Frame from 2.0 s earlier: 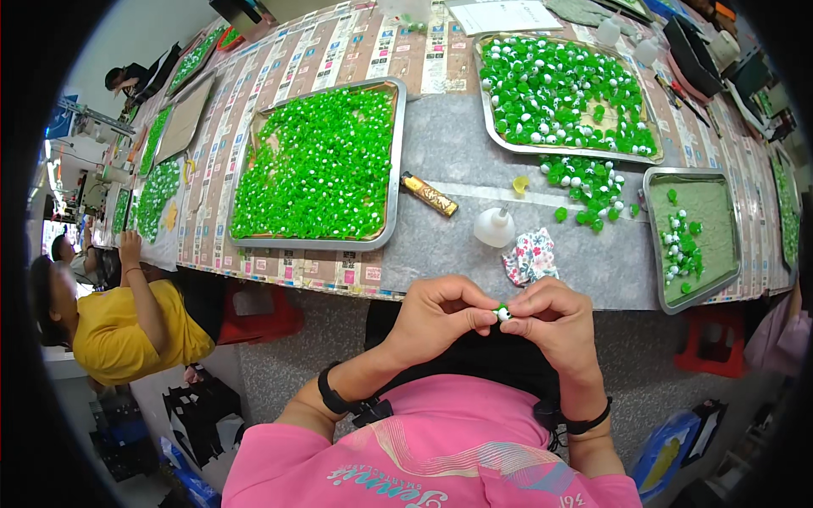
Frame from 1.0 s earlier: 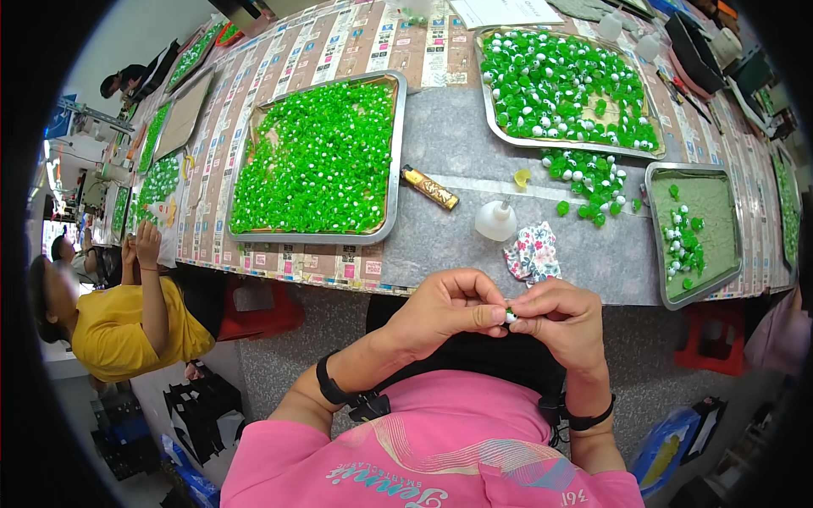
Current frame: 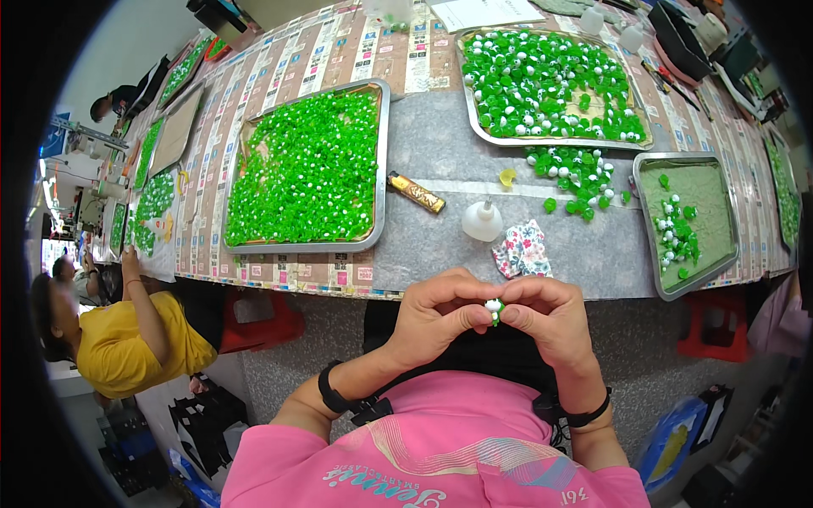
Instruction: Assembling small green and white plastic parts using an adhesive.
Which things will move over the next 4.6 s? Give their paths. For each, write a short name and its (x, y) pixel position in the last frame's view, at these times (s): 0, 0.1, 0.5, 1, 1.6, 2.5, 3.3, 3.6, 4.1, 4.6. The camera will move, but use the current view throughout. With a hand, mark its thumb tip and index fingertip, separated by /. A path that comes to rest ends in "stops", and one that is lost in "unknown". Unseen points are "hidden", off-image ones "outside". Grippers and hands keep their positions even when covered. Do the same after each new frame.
translucent glue bottle: (481, 220) (481, 220) (481, 220) (481, 220) (481, 220) (532, 280) (560, 293) stops
green and white plastic toy: (494, 310) (495, 313) (505, 311) (695, 232) hidden hidden hidden hidden hidden hidden
small green plastic part: hidden hidden hidden hidden hidden (442, 259) (469, 276) stops
left hand: (488, 316)/(497, 292) (491, 322)/(497, 296) (501, 318)/(508, 292) (356, 211)/(348, 195) (348, 194)/(342, 189) (429, 262)/(434, 250) (459, 278)/(466, 265) stops
right hand: (507, 312)/(501, 297) (506, 315)/(500, 300) (510, 313)/(508, 294) (689, 239)/(697, 226) (559, 244)/(566, 218) (513, 300)/(537, 250) (538, 308)/(562, 281) stops

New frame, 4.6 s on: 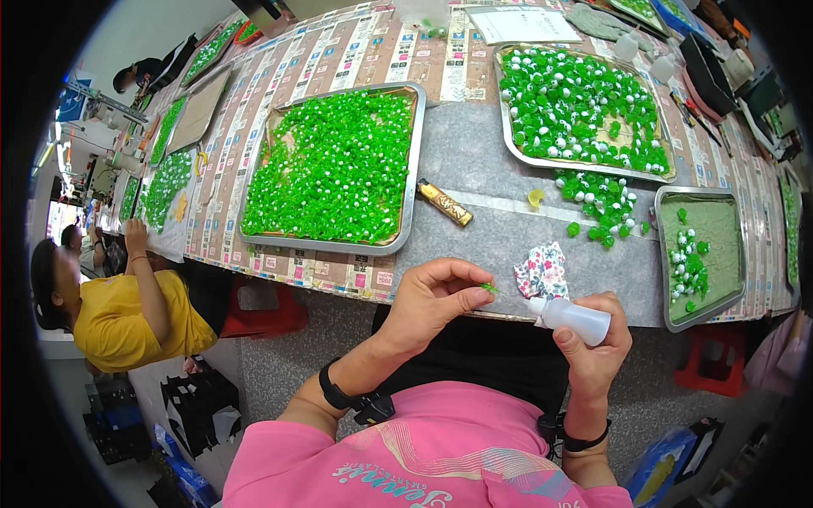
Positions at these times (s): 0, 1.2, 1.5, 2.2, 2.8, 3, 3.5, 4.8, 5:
translucent glue bottle: (574, 319) (578, 317) (575, 315) (572, 319) (525, 263) (504, 249) stops
small green plastic part: (488, 288) (491, 283) (491, 285) (490, 288) (479, 291) (472, 292) (482, 300) (505, 313) (507, 315)
round green and white plastic part: (573, 229) (573, 229) (573, 229) (573, 229) (573, 229) (573, 229) hidden (515, 313) (515, 314)
right hand: (552, 332)/(577, 309) (556, 329)/(581, 304) (552, 327)/(579, 304) (549, 331)/(575, 308) (514, 277)/(535, 252) (503, 267)/(518, 236) (576, 242)/(570, 225) (520, 324)/(520, 305) (523, 325)/(523, 310)

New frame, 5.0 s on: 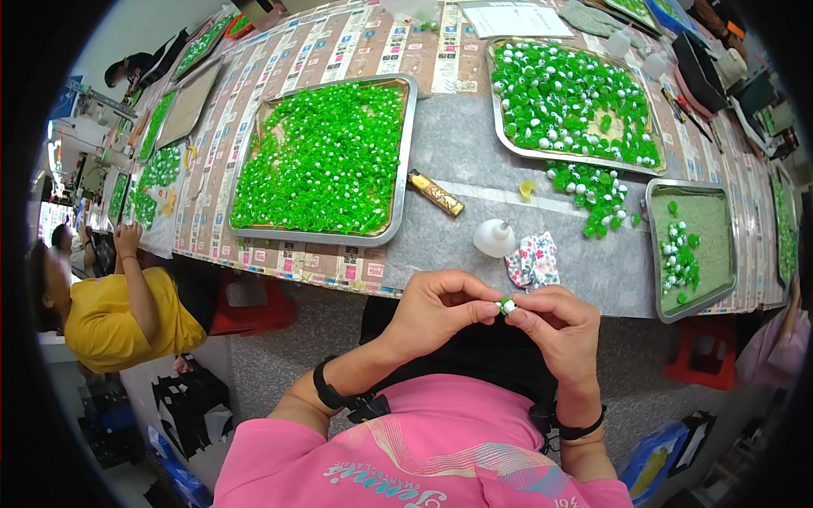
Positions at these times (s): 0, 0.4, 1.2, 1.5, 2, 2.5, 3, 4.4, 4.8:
translucent glue bottle: (494, 237) (494, 237) (494, 237) (494, 237) (494, 237) (494, 237) (494, 237) (512, 255) (569, 293)
small green plastic part: (499, 306) (505, 307) (506, 313) (503, 314) (498, 329) (504, 329) hidden hidden hidden
round green and white plastic part: (508, 305) (510, 309) (509, 313) (506, 310) (499, 315) (503, 317) (683, 268) hidden hidden
small green plastic part: hidden hidden hidden hidden hidden hidden hidden (384, 197) (461, 267)
left hand: (492, 310)/(497, 300) (499, 316)/(502, 307) (498, 312)/(497, 310) (502, 314)/(514, 297) (493, 321)/(503, 306) (498, 325)/(507, 309) (392, 220)/(392, 201) (379, 202)/(378, 188) (459, 274)/(458, 264)
right hand: (516, 316)/(516, 300) (516, 319)/(519, 306) (516, 319)/(524, 307) (517, 311)/(527, 290) (511, 323)/(515, 293) (514, 324)/(518, 296) (680, 274)/(692, 261) (502, 271)/(514, 229) (549, 310)/(578, 271)

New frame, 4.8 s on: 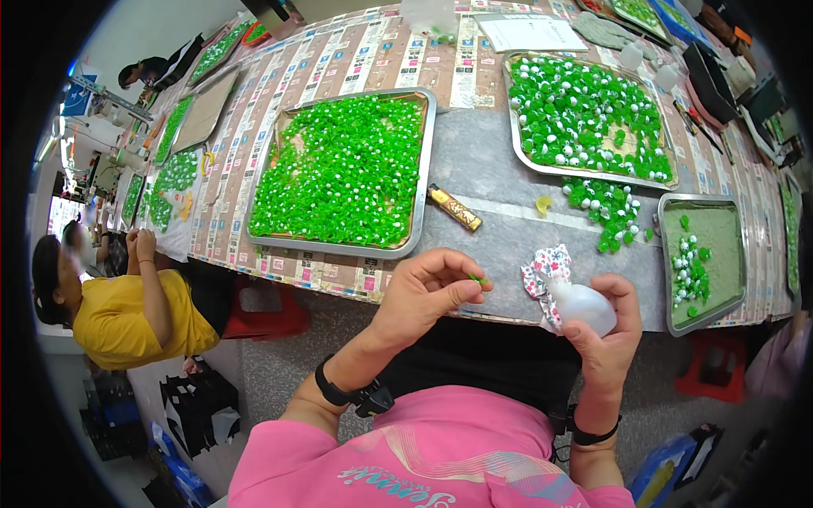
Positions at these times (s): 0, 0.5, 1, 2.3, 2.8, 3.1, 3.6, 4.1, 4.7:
translucent glue bottle: (582, 307) (582, 327) (578, 325) (582, 321) (576, 323) (574, 323) (531, 263) (519, 252) (519, 252)
small green plastic part: (478, 281) (496, 296) hidden (497, 291) (496, 294) (497, 294) (482, 295) (482, 299) (509, 314)
left hand: (476, 288)/(475, 278) (489, 302)/(493, 292) unknown
right hand: (562, 323)/(591, 286) (557, 342)/(585, 314) (554, 340)/(580, 314) (557, 334)/(583, 310) (549, 336)/(576, 311) (548, 335)/(575, 310) (527, 277)/(543, 250) (599, 261)/(605, 242) (552, 317)/(552, 297)

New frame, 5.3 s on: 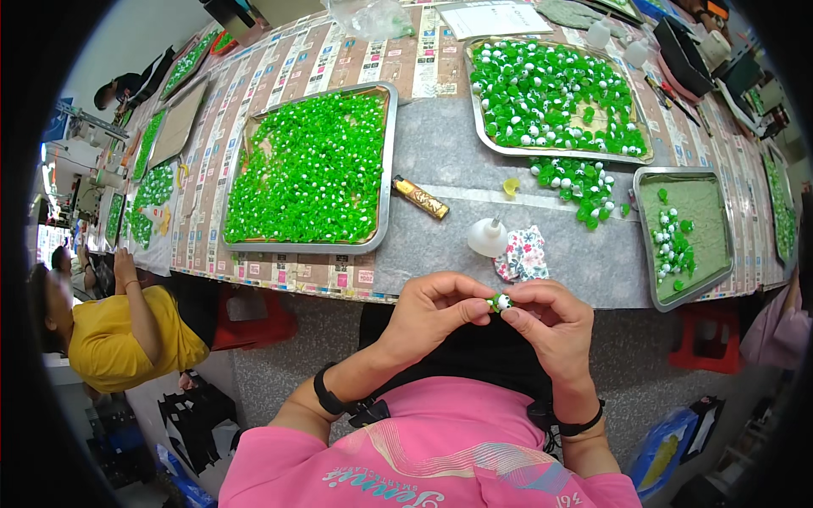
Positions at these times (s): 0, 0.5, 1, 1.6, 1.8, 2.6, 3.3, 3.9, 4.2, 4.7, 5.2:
small green plastic part: (492, 304) (496, 307) (499, 307) (501, 308) (501, 313) (505, 314) (505, 319) (502, 326) stops
round green and white plastic part: (502, 302) (506, 307) (521, 307) (511, 307) (510, 312) (515, 313) (511, 319) (511, 319) (507, 319) stops
left hand: (484, 304)/(492, 295) (488, 309)/(496, 299) (487, 305)/(495, 298) (490, 308)/(496, 299) (492, 313)/(497, 305) (495, 320)/(497, 308) (495, 313)/(498, 309) (496, 313)/(500, 306) (496, 322)/(511, 306) (495, 322)/(508, 309) (502, 327)/(509, 310)
right hand: (510, 314)/(512, 295) (511, 321)/(516, 304) (520, 322)/(527, 304) (514, 324)/(521, 306) (514, 326)/(520, 312) (517, 323)/(523, 307) (517, 328)/(520, 316) (518, 325)/(523, 302) (519, 320)/(522, 293) (516, 323)/(513, 298) (511, 329)/(512, 297)

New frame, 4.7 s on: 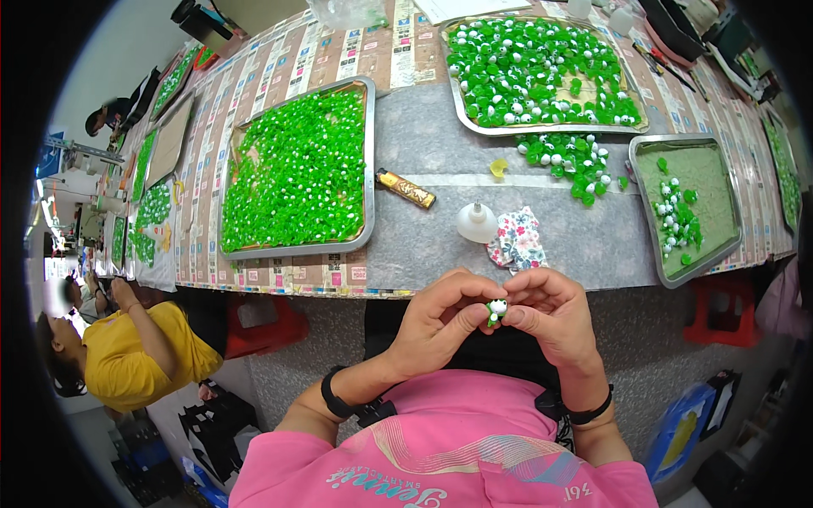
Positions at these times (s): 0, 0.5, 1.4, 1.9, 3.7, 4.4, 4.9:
translucent glue bottle: (476, 222) (476, 222) (476, 222) (476, 222) (476, 222) (487, 242) (560, 285)
small green plastic part: (493, 319) (498, 321) (503, 312) (501, 304) hidden hidden hidden
small green plastic part: hidden hidden hidden hidden (331, 201) (417, 256) (457, 269)
left hand: (489, 311)/(502, 296) (497, 316)/(503, 298) (495, 317)/(504, 304) (493, 310)/(499, 295) (323, 203)/(319, 200) (404, 260)/(414, 246) (449, 274)/(454, 256)
right hand: (512, 311)/(508, 285) (508, 318)/(507, 283) (509, 324)/(520, 278) (509, 313)/(520, 276) (537, 254)/(537, 236) (481, 260)/(481, 214) (533, 306)/(564, 253)

